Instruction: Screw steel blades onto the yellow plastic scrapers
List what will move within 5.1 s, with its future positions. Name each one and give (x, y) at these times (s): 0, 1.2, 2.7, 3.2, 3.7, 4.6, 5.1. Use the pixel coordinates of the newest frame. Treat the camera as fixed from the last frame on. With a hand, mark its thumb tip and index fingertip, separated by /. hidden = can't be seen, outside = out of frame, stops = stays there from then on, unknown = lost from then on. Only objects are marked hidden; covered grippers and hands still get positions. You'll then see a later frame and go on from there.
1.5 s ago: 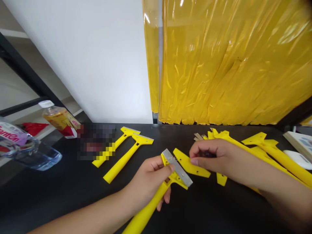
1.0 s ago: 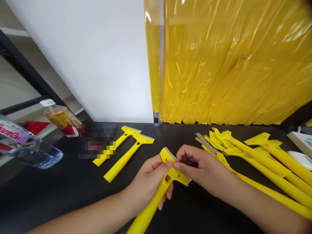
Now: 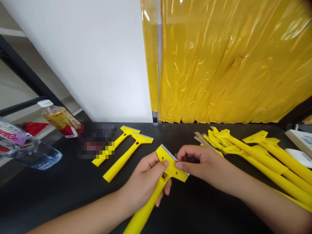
yellow plastic scraper with steel blade: (158, 190) (184, 229) (154, 177) (152, 175) (153, 179) (159, 181) (160, 181)
yellow plastic clamp plate: (173, 165) (205, 219) (167, 153) (165, 150) (165, 152) (178, 191) (181, 191)
left hand: (168, 158)/(170, 166) (205, 224)/(204, 230) (169, 153)/(173, 167) (168, 150)/(171, 158) (171, 153)/(173, 162) (165, 180)/(185, 170) (165, 182)/(183, 178)
right hand: (175, 163)/(182, 167) (186, 197)/(206, 196) (180, 156)/(181, 160) (183, 149)/(190, 163) (179, 154)/(180, 162) (185, 152)/(180, 158) (181, 157)/(184, 164)

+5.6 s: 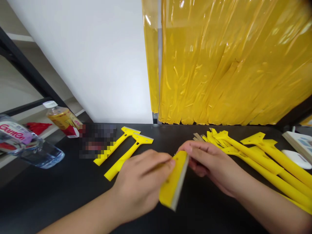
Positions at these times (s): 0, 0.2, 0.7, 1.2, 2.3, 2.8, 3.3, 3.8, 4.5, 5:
yellow plastic scraper with steel blade: (156, 174) (142, 159) (144, 164) (151, 173) (151, 175) (152, 175) (152, 170) (150, 176) (150, 176) (146, 172)
yellow plastic clamp plate: (174, 178) (152, 139) (156, 144) (162, 149) (163, 150) (164, 150) (164, 151) (164, 150) (163, 151) (158, 145)
left hand: (168, 172)/(176, 168) (160, 143)/(160, 148) (164, 146)/(164, 151) (166, 151)/(169, 157) (167, 151)/(168, 154) (169, 152)/(170, 155) (169, 153)/(168, 159) (170, 155)/(166, 166) (170, 154)/(168, 174) (164, 147)/(162, 160)
right hand: (181, 146)/(181, 158) (178, 154)/(175, 157) (174, 169)/(167, 170) (175, 162)/(170, 164) (185, 144)/(178, 156) (186, 144)/(177, 153) (185, 145)/(181, 159) (176, 155)/(179, 161) (174, 155)/(178, 162) (192, 134)/(183, 140)

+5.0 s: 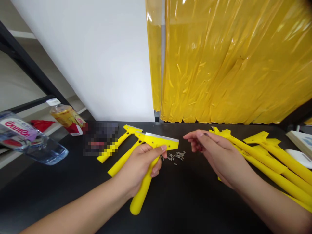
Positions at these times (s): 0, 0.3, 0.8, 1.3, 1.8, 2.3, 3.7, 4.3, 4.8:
yellow plastic scraper with steel blade: (150, 169) (149, 167) (150, 168) (150, 168) (151, 169) (151, 170) (156, 174) stops
small screwdriver with red and dark handle: hidden (200, 146) (194, 156) (196, 154) (195, 152) (198, 151) (201, 149) (201, 144) (196, 154)
left hand: (167, 145)/(166, 158) (166, 143)/(162, 157) (167, 144)/(162, 157) (168, 144)/(163, 157) (168, 144)/(163, 158) (168, 145)/(164, 158) (169, 148)/(173, 148) (172, 148)/(176, 149) (173, 149)/(179, 152)
right hand: (196, 132)/(186, 138) (196, 138)/(197, 148) (181, 157)/(184, 163) (184, 153)/(185, 158) (186, 153)/(189, 157) (192, 150)/(191, 153) (202, 143)/(197, 145) (195, 144)/(191, 147) (180, 156)/(184, 161)

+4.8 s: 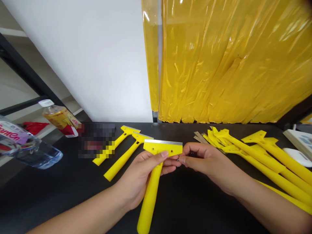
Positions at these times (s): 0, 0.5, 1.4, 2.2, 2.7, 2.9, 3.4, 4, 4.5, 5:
yellow plastic scraper with steel blade: (155, 177) (151, 182) (151, 182) (154, 184) (154, 184) (154, 184) (152, 182) (149, 180) stops
yellow plastic clamp plate: (163, 149) (163, 155) (165, 155) (166, 154) (166, 155) (166, 154) (163, 150) (159, 146) (159, 147) (160, 149)
small screwdriver with red and dark handle: (194, 155) (198, 168) (197, 152) (200, 170) (200, 170) (203, 167) (203, 158) (200, 154) (198, 155) (191, 165)
small metal screw: hidden (175, 159) (175, 160) (175, 159) (174, 159) (174, 159) (171, 154) (167, 149) (168, 150) (169, 153)
left hand: (171, 151)/(177, 153) (173, 159)/(166, 184) (173, 159)/(170, 177) (172, 156)/(172, 172) (172, 156)/(173, 171) (171, 156)/(171, 171) (167, 152)/(169, 167) (163, 148)/(166, 160) (165, 149)/(166, 162) (167, 151)/(161, 174)
right hand: (178, 158)/(182, 163) (183, 165)/(177, 167) (186, 158)/(187, 154) (206, 173)/(200, 178) (209, 174)/(201, 179) (209, 169)/(203, 177) (210, 159)/(209, 168) (208, 154)/(206, 159) (205, 157)/(203, 161) (201, 179)/(187, 176)

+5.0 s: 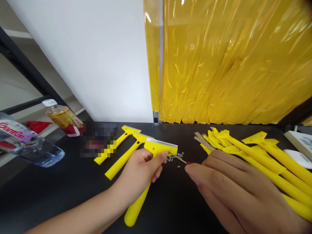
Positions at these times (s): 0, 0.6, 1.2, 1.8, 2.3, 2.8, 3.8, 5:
small screwdriver with red and dark handle: (190, 164) (194, 166) (193, 165) (193, 164) (193, 163) (193, 167) (193, 163) (203, 152)
left hand: (168, 151)/(161, 173) (169, 152)/(163, 168) (168, 152)/(164, 167) (169, 154)/(164, 167) (169, 154)/(165, 166) (170, 155)/(165, 167) (170, 155)/(165, 166) (159, 145)/(164, 150)
right hand: (200, 178)/(186, 175) (206, 173)/(199, 174) (204, 173)/(198, 179) (204, 174)/(198, 172) (204, 176)/(198, 168) (204, 179)/(196, 174) (204, 175)/(195, 176) (206, 161)/(208, 151)

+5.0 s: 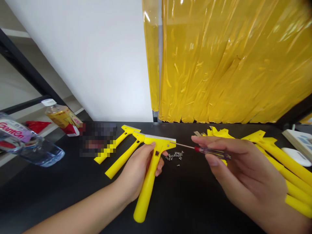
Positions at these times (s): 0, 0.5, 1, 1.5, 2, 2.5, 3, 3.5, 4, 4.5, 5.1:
yellow plastic scraper with steel blade: (152, 171) (150, 164) (150, 165) (150, 166) (154, 168) (166, 184) (167, 185) (167, 184) (167, 191) (166, 181) (157, 169)
small screwdriver with red and dark handle: (202, 150) (185, 177) (179, 170) (176, 173) (174, 178) (181, 168) (191, 154) (194, 156) (202, 169) (196, 159) (202, 145)
left hand: (158, 144)/(164, 149) (152, 137)/(155, 140) (153, 138)/(157, 141) (154, 139)/(158, 141) (158, 142)/(161, 148) (173, 157)/(176, 170) (178, 161)/(177, 174) (180, 162)/(176, 176) (187, 174)/(179, 185) (177, 160)/(177, 165) (167, 147)/(168, 152)
right hand: (205, 159)/(207, 149) (187, 179)/(181, 180) (180, 171)/(170, 165) (177, 173)/(167, 172) (176, 178)/(171, 177) (179, 164)/(179, 166) (180, 160)/(180, 166) (181, 155)/(186, 167) (181, 164)/(187, 174) (181, 161)/(187, 165) (190, 142)/(187, 151)

